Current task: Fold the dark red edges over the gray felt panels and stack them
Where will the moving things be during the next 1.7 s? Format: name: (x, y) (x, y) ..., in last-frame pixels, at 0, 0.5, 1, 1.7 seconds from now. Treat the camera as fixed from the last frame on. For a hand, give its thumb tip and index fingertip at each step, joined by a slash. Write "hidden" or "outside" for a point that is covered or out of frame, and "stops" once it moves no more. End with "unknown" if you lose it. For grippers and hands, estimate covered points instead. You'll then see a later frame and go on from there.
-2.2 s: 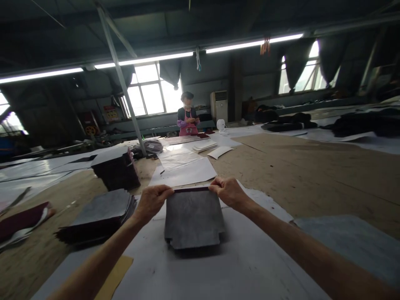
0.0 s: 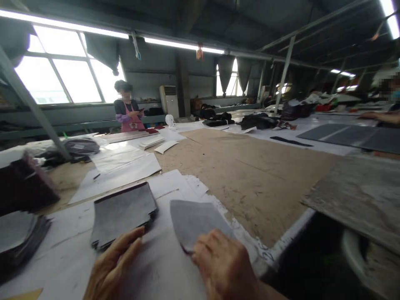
gray felt panel with dark red edge: (201, 227) (157, 295) (163, 296) (165, 294)
left hand: (140, 240)/(142, 230) (149, 265)/(156, 246) (152, 255)/(162, 243) (151, 261)/(165, 249)
right hand: (201, 247)/(197, 256) outside (175, 235)/(169, 237) (178, 242)/(171, 243)

